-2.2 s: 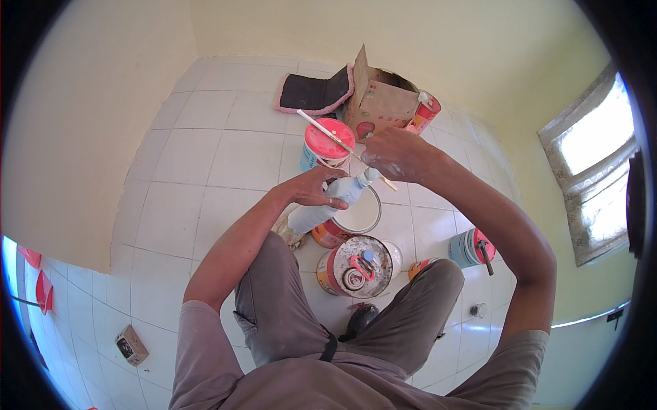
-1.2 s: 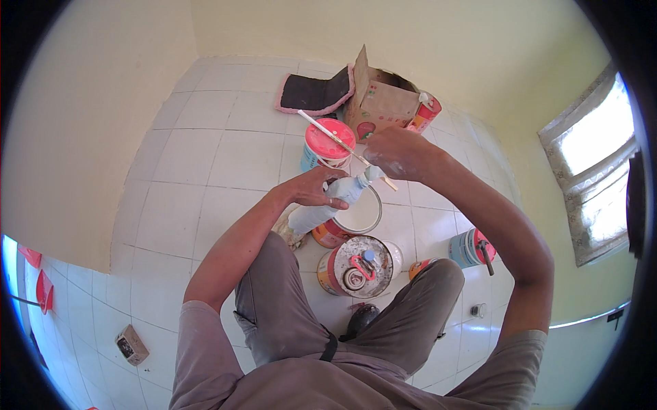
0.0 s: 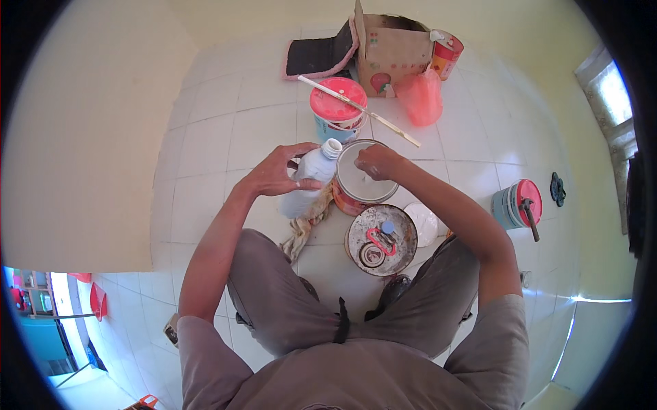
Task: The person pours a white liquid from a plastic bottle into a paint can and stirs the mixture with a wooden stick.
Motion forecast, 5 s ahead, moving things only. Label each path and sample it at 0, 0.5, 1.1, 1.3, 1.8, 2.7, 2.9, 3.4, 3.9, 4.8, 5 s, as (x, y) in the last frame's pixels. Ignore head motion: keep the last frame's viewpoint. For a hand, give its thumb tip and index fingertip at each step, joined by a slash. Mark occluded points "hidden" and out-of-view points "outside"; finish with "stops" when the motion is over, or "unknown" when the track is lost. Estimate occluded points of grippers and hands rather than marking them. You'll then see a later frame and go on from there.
white plastic bottle: (309, 179) (309, 178) (307, 177) (308, 177) (309, 177) (326, 174) stops
small paint-coated plastic scoop: (365, 175) hidden hidden hidden hidden hidden hidden hidden (357, 175) (383, 152) (385, 142)
right hand: (369, 167)/(367, 166) (364, 170)/(367, 169) (364, 171)/(366, 172) (361, 178)/(364, 179) (360, 186)/(359, 184) (361, 174)/(365, 175) (353, 181)/(357, 181) (357, 189)/(355, 187) (363, 178)/(361, 174) (398, 145)/(397, 139) (402, 136)/(401, 130)

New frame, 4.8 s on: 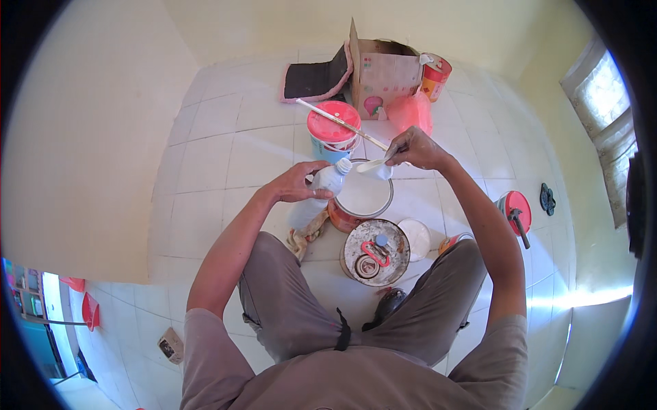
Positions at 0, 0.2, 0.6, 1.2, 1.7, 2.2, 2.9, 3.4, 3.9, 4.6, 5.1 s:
small paint-coated plastic scoop: (376, 169) (377, 160) (377, 159) (375, 164) (377, 163) (378, 161) (379, 159) (379, 155) (381, 153) (378, 154) (375, 154)
right hand: (389, 163)/(388, 157) (393, 154)/(392, 148) (392, 151)/(391, 146) (389, 154)/(388, 149) (388, 147)/(388, 142) (387, 145)/(383, 142) (387, 144)/(383, 141) (385, 143)/(384, 137) (388, 139)/(383, 132) (381, 135)/(377, 135) (374, 131)/(370, 132)

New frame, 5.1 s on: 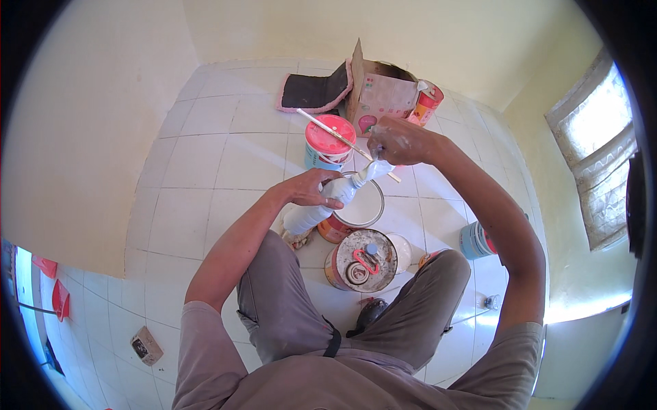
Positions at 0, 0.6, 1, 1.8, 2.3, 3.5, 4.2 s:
right hand: (378, 148)/(374, 149) (378, 152)/(374, 152) (378, 155)/(375, 155) (373, 158)/(369, 156) (366, 161)/(366, 157) (367, 151)/(374, 149) (369, 142)/(377, 143)

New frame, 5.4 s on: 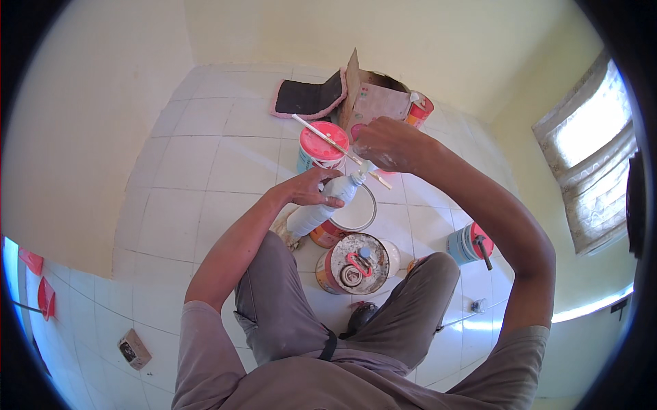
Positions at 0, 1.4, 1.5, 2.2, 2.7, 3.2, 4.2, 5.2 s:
white plastic bottle: (324, 203) (320, 204) (320, 205) (312, 206) (313, 207) (321, 211) (321, 202) (332, 187)
small paint-coated plastic scoop: (368, 167) (362, 173) (366, 173) (350, 199) (340, 205) (342, 202) hidden hidden
left hand: (341, 206)/(345, 177) (337, 207)/(340, 181) (337, 207)/(341, 181) (315, 211)/(319, 181) (315, 215)/(316, 185) (324, 210)/(322, 185) (318, 209)/(321, 183) (331, 190)/(326, 159)
right hand: (369, 151)/(376, 151) (369, 162)/(374, 162) (375, 161)/(377, 162) (359, 190)/(356, 189) (347, 201)/(344, 194) (351, 200)/(348, 193) (345, 204)/(339, 198) (350, 225)/(342, 170)

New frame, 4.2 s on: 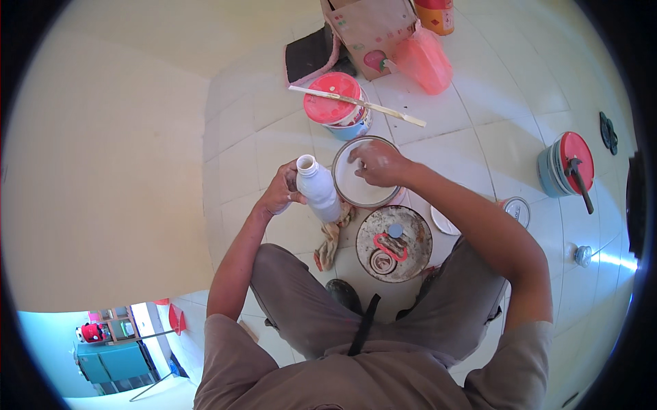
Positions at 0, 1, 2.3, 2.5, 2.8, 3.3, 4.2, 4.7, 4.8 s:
white plastic bottle: (318, 190) (302, 181) (300, 180) (299, 180) (297, 180) (303, 189) (298, 184) (306, 176) (306, 176)
left hand: (308, 204)/(317, 163) (289, 194)/(291, 147) (285, 187)/(292, 144) (280, 187)/(290, 145) (278, 187)/(289, 145) (285, 192)/(303, 151) (275, 186)/(295, 149) (298, 173)/(293, 145) (298, 173)/(291, 145)
right hand: (365, 169)/(357, 164) (337, 219)/(310, 152) (333, 215)/(302, 140) (333, 214)/(304, 137) (334, 210)/(302, 139) (340, 178)/(269, 126) (291, 209)/(293, 130) (293, 219)/(300, 120) (291, 217)/(300, 122)

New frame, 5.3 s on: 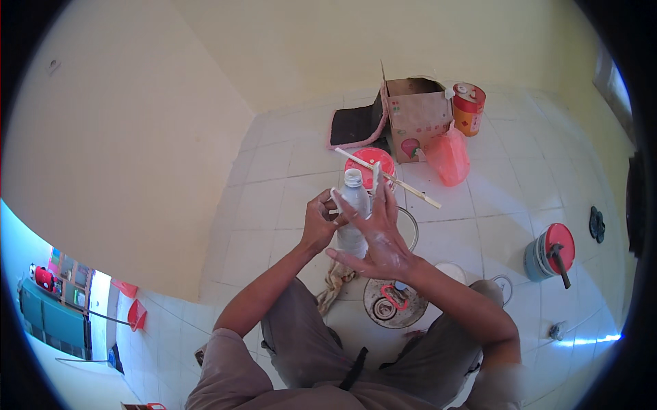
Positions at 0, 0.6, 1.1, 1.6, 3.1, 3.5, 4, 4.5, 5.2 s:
white plastic bottle: (352, 215) (353, 221) (356, 235) (360, 243) (352, 214) (354, 226) (323, 206) (324, 253) (326, 264)
left hand: (354, 211)/(346, 193) (352, 213)/(349, 195) (359, 229)/(363, 205) (358, 236)/(375, 216) (357, 206)/(348, 190) (359, 219)/(355, 199) (317, 203)/(315, 177) (324, 252)/(315, 238) (337, 261)/(325, 248)
right hand: (329, 251)/(334, 189) (363, 222)/(362, 177) (404, 181)/(394, 168) (399, 191)/(371, 194) (378, 203)/(373, 176) (368, 216)/(362, 177) (440, 158)/(385, 156) (430, 185)/(407, 174) (392, 223)/(393, 212)

